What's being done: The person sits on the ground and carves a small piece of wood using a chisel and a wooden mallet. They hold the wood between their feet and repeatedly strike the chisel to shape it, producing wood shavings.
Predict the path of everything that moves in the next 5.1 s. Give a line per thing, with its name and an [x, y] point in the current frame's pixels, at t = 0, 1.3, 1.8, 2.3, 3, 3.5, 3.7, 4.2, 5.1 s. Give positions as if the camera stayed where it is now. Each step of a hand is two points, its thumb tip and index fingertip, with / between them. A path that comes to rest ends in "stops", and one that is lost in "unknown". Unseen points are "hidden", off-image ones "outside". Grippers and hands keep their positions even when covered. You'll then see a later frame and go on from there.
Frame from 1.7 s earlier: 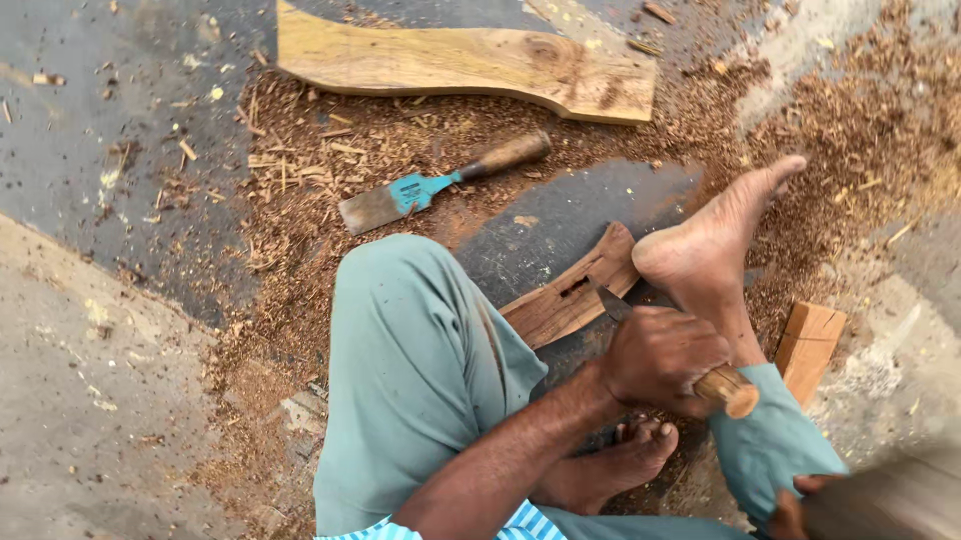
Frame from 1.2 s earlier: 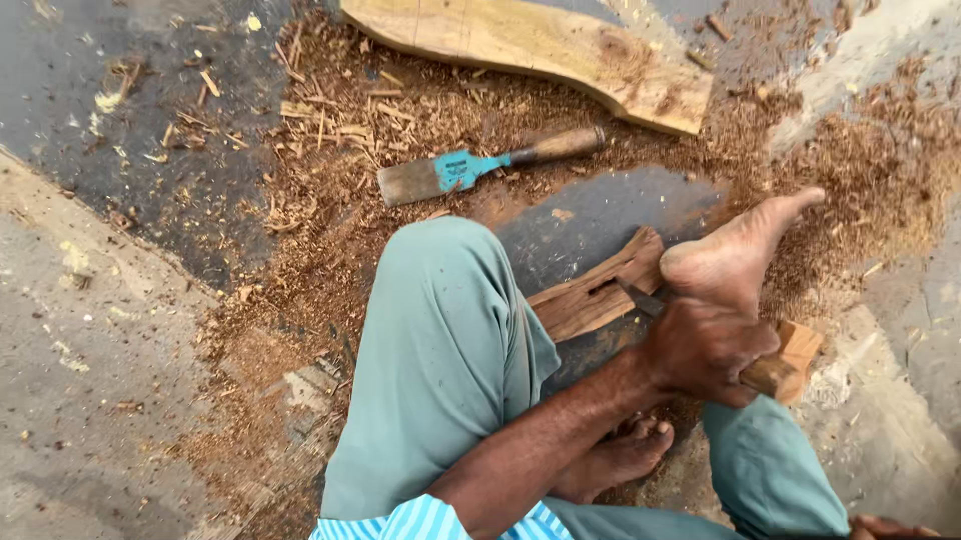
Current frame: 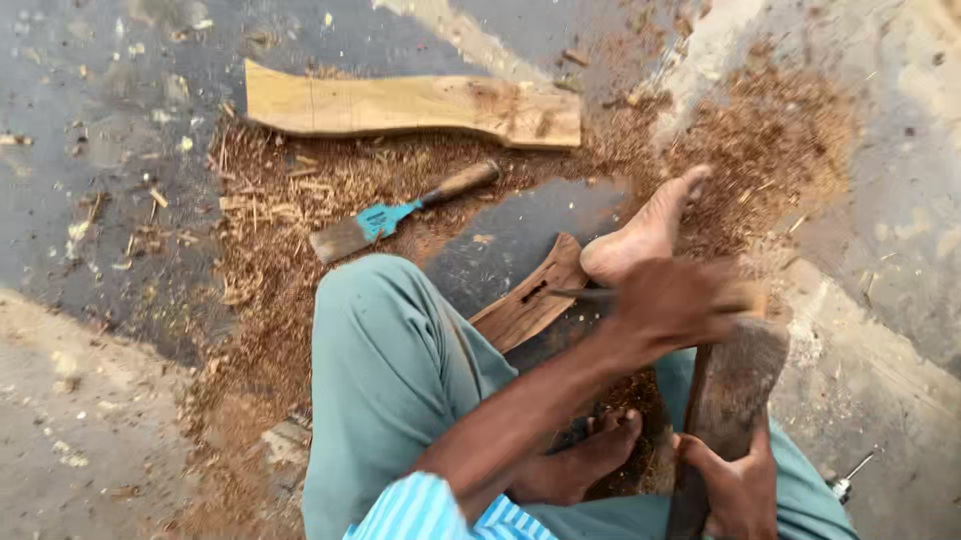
narrow wooden-handled chisel: [653, 297] hidden hidden [624, 315] [706, 261] [577, 210] [459, 244] [620, 286] [620, 286]
wide teal-bladed chisel: [408, 208] [408, 208] [408, 208] [408, 208] [408, 208] [408, 208] [408, 208] [506, 169] [564, 241]
wooden mallet: [728, 405] [651, 340] [665, 338] [694, 287] [673, 389] [560, 428] [562, 418] [564, 427] [570, 431]
left hand: [744, 327]/[725, 307] [559, 289]/[545, 281] [589, 266]/[582, 251] [599, 259]/[601, 244] [637, 262]/[625, 260] [570, 235]/[541, 194] [543, 230]/[527, 188] [536, 187]/[531, 165] [570, 231]/[564, 197]
right hand: [681, 438]/[730, 389] [626, 381]/[607, 306] [630, 381]/[689, 283] [651, 333]/[751, 248] [637, 418]/[707, 355] [548, 439]/[559, 403] [547, 440]/[564, 411] [545, 433]/[569, 392] [554, 445]/[584, 399]

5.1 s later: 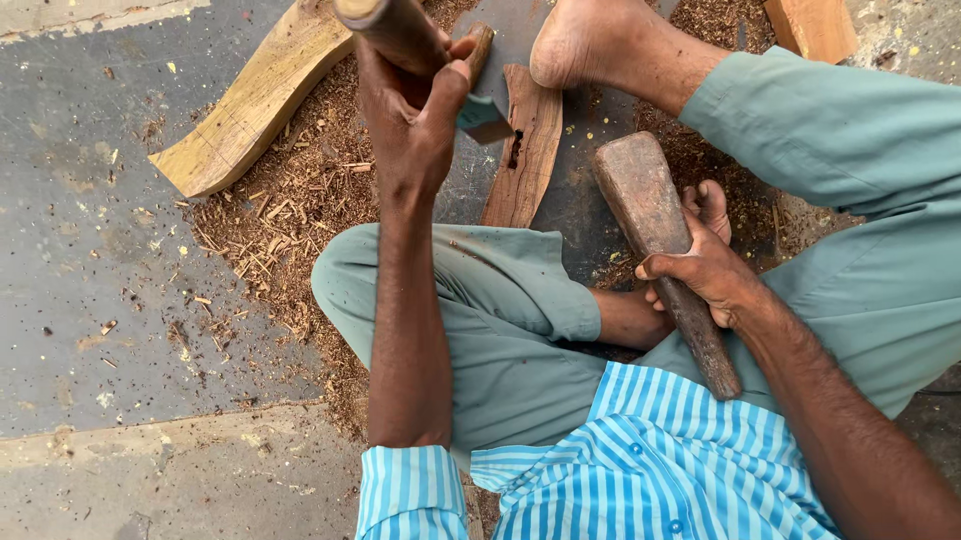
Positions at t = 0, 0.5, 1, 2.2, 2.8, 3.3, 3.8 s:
wide teal-bladed chisel: [443, 75] [440, 126] [434, 119] [439, 114] [457, 124] [465, 116] [477, 127]
wooden mallet: [661, 243] [658, 244] [667, 239] [595, 82] [505, 74] [525, 62] [514, 58]
left hand: [459, 57]/[426, 27] [463, 87]/[448, 87] [430, 75]/[423, 81] [437, 74]/[450, 107] [480, 91]/[482, 94] [501, 74]/[497, 62] [514, 94]/[486, 75]
right hand: [647, 266]/[663, 203] [644, 272]/[655, 207] [650, 278]/[677, 201] [681, 180]/[635, 165] [645, 139]/[610, 112] [672, 82]/[667, 22] [602, 126]/outside

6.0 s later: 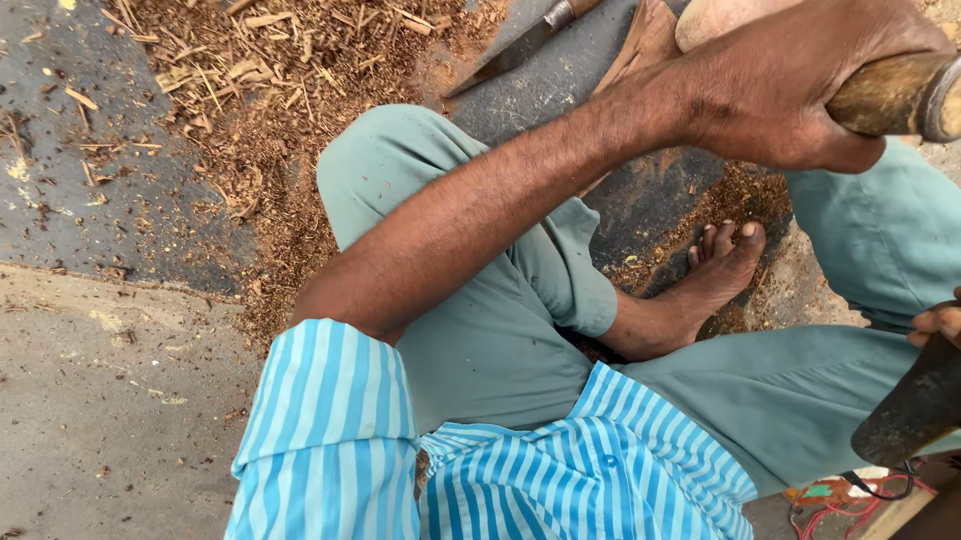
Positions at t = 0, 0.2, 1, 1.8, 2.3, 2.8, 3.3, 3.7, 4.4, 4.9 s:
wide teal-bladed chisel: [841, 102] [842, 103] [861, 98] [822, 117] [791, 119] [872, 94] [853, 107] [860, 102] [876, 74] [856, 72]
wooden mallet: [916, 402] [910, 394] [940, 428] outside outside outside outside outside outside outside
left hand: [871, 143]/[949, 60] [860, 140]/[933, 85] [867, 151]/[885, 117] [820, 157]/[847, 124] [791, 179]/[816, 151] [901, 135]/[906, 104] [853, 142]/[871, 110] [869, 138]/[868, 112] [875, 116]/[876, 106] [856, 125]/[858, 105]
right hand: [925, 313]/[927, 322] [926, 305]/[928, 318] [947, 321]/[944, 336] outside/[960, 325] [947, 278]/[947, 294] [949, 328]/[949, 344] [937, 330]/[941, 346] outside outside outside

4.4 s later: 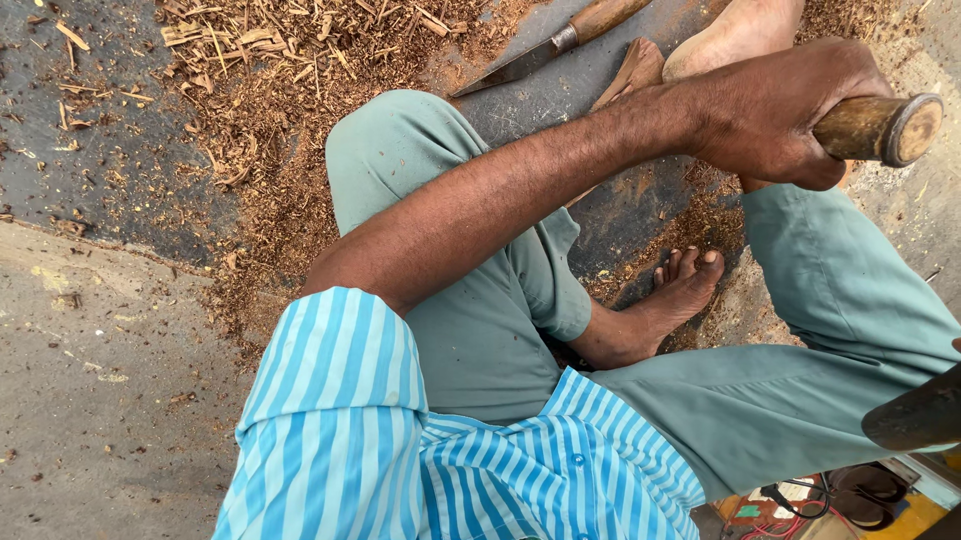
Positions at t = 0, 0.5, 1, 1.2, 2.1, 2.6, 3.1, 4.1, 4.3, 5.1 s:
wide teal-bladed chisel: [826, 126] [811, 122] [773, 96] [757, 98] [737, 210] [735, 67] [660, 106] [695, 106] [690, 100] [687, 100]
wooden mallet: [919, 415] [934, 385] [955, 149] [929, 147] [878, 238] [621, 313] stops
left hand: [823, 161]/[825, 152] [808, 166]/[811, 149] [768, 147]/[776, 116] [761, 147]/[765, 114] [773, 242]/[812, 200] [795, 132]/[768, 88] [723, 142]/[690, 129] [756, 148]/[724, 139] [746, 143]/[721, 133] [743, 138]/[719, 127]
right hand: [900, 356]/[906, 361] [880, 330]/[886, 325] [867, 294]/[911, 269] [869, 240]/outside [789, 296]/[929, 201] [608, 325]/[632, 283] [605, 326]/[631, 279] [603, 332]/[638, 284] stops

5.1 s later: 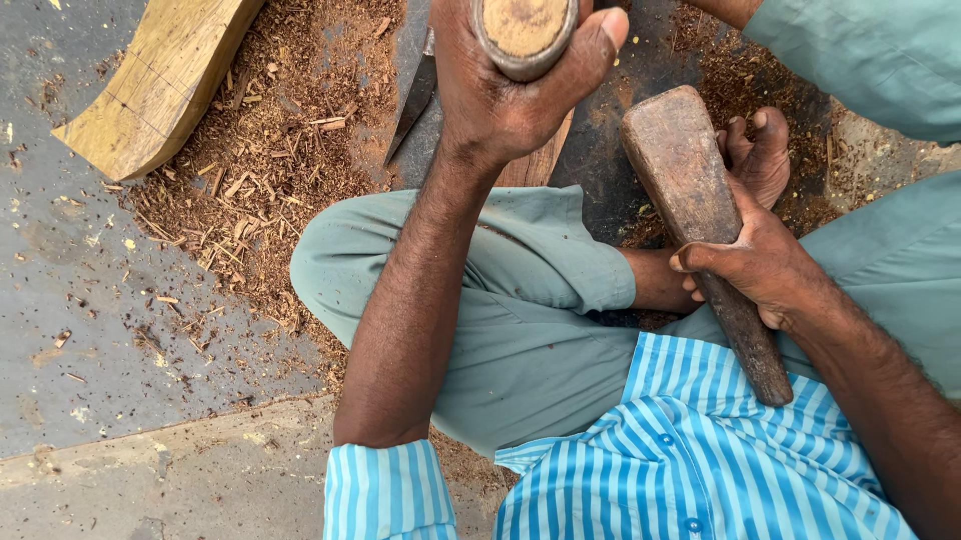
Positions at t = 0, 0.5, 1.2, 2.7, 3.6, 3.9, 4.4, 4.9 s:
wide teal-bladed chisel: [524, 42] [539, 25] [542, 33] outside outside outside [538, 25] [570, 11]
wooden mallet: [698, 222] [775, 159] [837, 38] outside outside outside outside outside
left hand: [613, 30]/[585, 35] [617, 22]/[604, 14] [629, 49]/outside outside/[554, 8] outside outside [605, 38]/outside [622, 30]/outside
right hand: [683, 255]/[715, 174] [737, 239]/[795, 110] [791, 143]/outside [899, 176]/[912, 158] [926, 147]/outside [926, 72]/outside [735, 45]/outside [769, 51]/outside

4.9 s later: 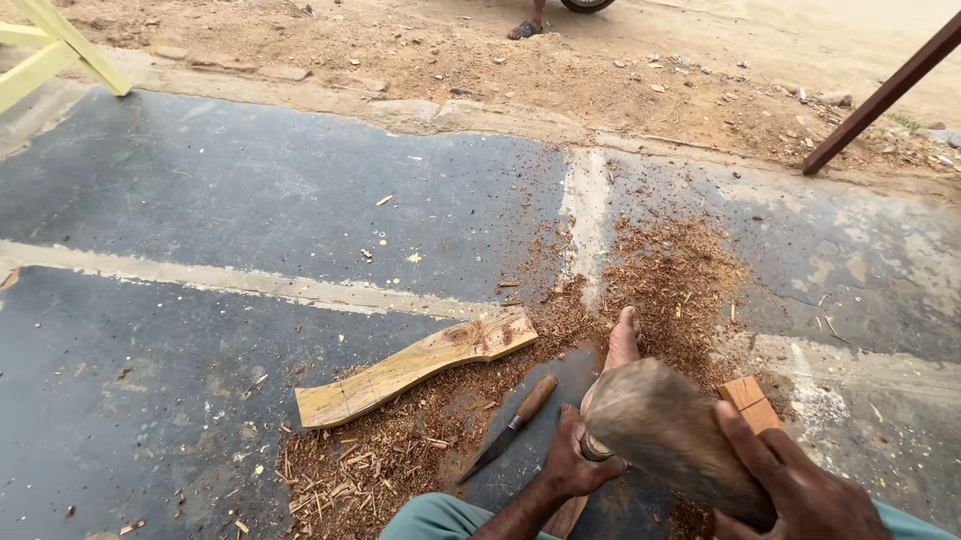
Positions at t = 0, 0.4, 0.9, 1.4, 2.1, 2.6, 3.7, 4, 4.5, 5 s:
wide teal-bladed chisel: [595, 445] [591, 452] [585, 462] [578, 468] [622, 494] [840, 476] [567, 488] [490, 424] [530, 466] [528, 463]
wooden mallet: [683, 442] [661, 458] [690, 498] [641, 496] [646, 522] stops
left hand: [625, 466]/[610, 423] [624, 467]/[620, 445] [618, 472]/[601, 467] [603, 474]/[579, 473] [610, 442]/[584, 421] [577, 503]/[560, 460] [533, 422]/[549, 433] [473, 381]/[501, 390] [474, 417]/[498, 423] [463, 409]/[485, 417]
right hand: [708, 505]/[725, 410] [710, 525]/[712, 430] [586, 412]/[608, 324] [566, 395]/[573, 339] [569, 400]/[570, 364] [831, 531]/[796, 492] [620, 317]/[575, 332] [627, 298]/[576, 319] [624, 319]/[578, 341] [662, 420]/[613, 443]

